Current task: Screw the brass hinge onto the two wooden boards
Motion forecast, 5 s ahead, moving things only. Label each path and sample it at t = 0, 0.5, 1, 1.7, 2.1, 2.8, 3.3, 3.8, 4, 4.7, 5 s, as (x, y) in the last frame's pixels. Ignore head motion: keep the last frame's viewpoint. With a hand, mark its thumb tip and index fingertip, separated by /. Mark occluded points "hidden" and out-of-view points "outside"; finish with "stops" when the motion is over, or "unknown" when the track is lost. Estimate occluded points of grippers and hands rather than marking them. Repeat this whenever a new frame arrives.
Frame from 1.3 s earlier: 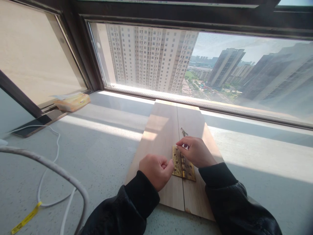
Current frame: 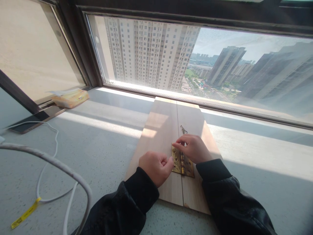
small screwdriver with dark green handle: hidden (210, 162) (218, 131) (190, 138) (190, 138) (187, 137) (185, 137) (182, 136) (183, 132) (183, 140) (184, 136)
right hand: (173, 144)/(176, 145) (218, 172)/(222, 168) (231, 125)/(225, 127) (191, 140)/(189, 134) (192, 140)/(190, 134) (190, 139)/(186, 127) (186, 139)/(184, 125) (185, 132)/(178, 119) (180, 131)/(180, 125) (181, 139)/(187, 140) (183, 136)/(180, 132)

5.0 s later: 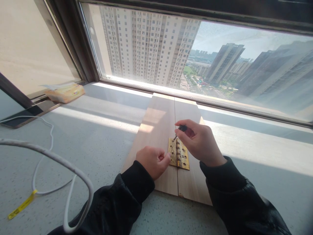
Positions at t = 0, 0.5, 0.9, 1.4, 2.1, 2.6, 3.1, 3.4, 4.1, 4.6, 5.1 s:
right hand: (179, 130)/(176, 127) (177, 130)/(186, 132) (178, 131)/(178, 132) (177, 128)/(187, 134) (177, 132)/(185, 134) (175, 136)/(175, 136) (177, 135)/(176, 134) (175, 134)/(181, 136) (176, 131)/(180, 134) (176, 131)/(190, 138) (175, 134)/(178, 137)

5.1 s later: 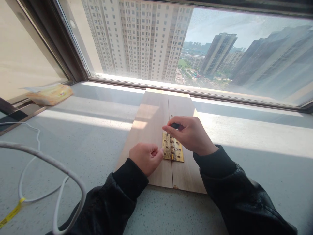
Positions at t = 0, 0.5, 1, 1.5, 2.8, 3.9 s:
right hand: (167, 128)/(170, 131) (166, 127)/(174, 130) (167, 124)/(171, 128) (171, 131)/(166, 126) (172, 122)/(172, 119) (168, 129)/(175, 127)

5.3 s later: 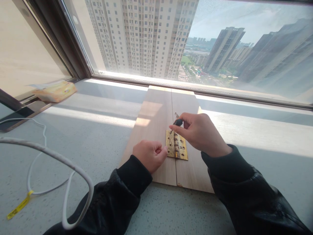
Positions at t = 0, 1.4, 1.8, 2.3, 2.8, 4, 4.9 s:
right hand: (172, 126)/(182, 130) (175, 125)/(183, 128) (176, 121)/(191, 130) (177, 125)/(175, 125) (174, 131)/(172, 129) (172, 126)/(170, 123) (168, 121)/(181, 126)

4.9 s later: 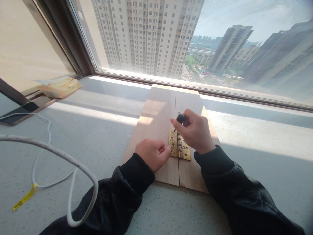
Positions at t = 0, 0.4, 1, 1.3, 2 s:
left hand: (169, 146)/(157, 155) (172, 138)/(158, 144) (192, 118)/(180, 119) (188, 117)/(180, 121) (190, 121)/(190, 117)
right hand: (173, 120)/(185, 125) (174, 120)/(186, 126) (179, 119)/(187, 126) (178, 120)/(188, 126) (187, 112)/(180, 114)

